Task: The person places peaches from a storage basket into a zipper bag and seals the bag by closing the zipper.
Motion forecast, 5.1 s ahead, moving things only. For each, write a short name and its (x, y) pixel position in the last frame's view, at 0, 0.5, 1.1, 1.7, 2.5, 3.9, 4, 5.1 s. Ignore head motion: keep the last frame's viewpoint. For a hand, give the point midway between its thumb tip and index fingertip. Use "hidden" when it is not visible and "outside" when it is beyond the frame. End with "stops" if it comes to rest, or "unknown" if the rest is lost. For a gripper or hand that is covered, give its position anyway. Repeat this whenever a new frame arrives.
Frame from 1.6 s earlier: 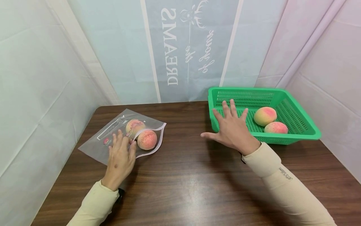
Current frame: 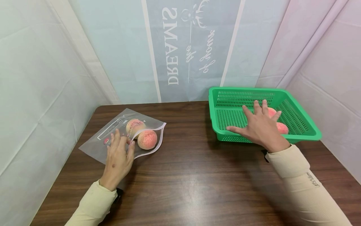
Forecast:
pink and yellow peach: (281, 129) (281, 129) (281, 129) (281, 129) (281, 129) (272, 128) stops
right hand: (240, 118) (248, 118) (255, 120) (263, 118) (270, 119) (282, 124) stops

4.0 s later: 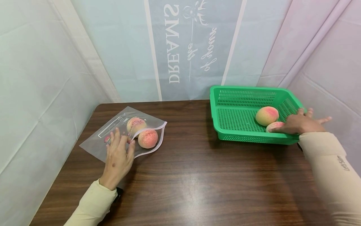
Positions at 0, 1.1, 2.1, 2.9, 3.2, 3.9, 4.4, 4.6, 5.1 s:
pink and yellow peach: (276, 128) (276, 128) (272, 124) (265, 123) (262, 122) (256, 118) (252, 117) (250, 118) (246, 118)
right hand: (284, 124) (284, 127) (281, 124) (273, 125) (271, 124) (263, 121) (259, 121) (257, 121) (252, 120)

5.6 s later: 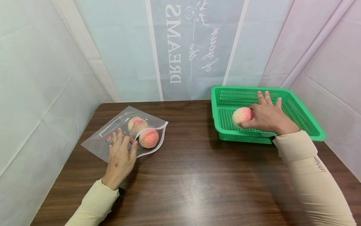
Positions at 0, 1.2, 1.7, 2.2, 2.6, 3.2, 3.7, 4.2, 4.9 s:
pink and yellow peach: (243, 117) (234, 116) (232, 115) (232, 115) (230, 115) (227, 114) (224, 115) (221, 115) (216, 116)
right hand: (249, 119) (241, 118) (239, 117) (239, 116) (237, 116) (234, 116) (231, 116) (227, 115) (222, 116)

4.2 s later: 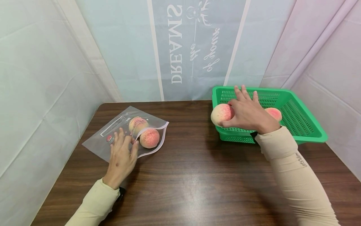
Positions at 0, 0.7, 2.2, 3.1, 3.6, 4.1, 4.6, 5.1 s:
pink and yellow peach: (222, 115) (217, 116) (206, 123) (194, 131) (189, 135) (186, 138) (181, 141) (177, 143)
right hand: (228, 116) (223, 116) (212, 124) (200, 132) (195, 136) (191, 139) (186, 143) (182, 145)

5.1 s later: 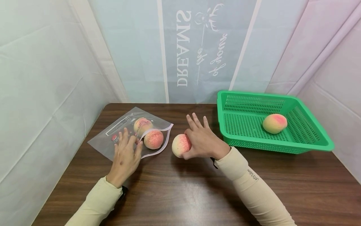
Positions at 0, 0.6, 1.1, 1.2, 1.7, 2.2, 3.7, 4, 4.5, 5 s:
pink and yellow peach: (182, 145) (178, 146) (174, 148) (174, 148) (170, 149) (166, 150) (159, 150) (157, 149) (155, 147) (153, 144)

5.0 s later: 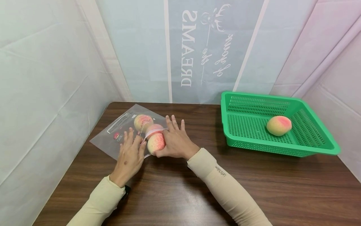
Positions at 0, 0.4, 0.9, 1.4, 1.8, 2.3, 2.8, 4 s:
pink and yellow peach: (156, 144) (155, 142) (152, 140) (150, 139) (149, 137) (149, 138) (152, 139) (153, 140)
pink and yellow peach: (155, 131) (154, 130) (154, 128) (153, 126) stops
right hand: (160, 145) (158, 145) (155, 143) (155, 145) (154, 144) (154, 143) (155, 141) (173, 131)

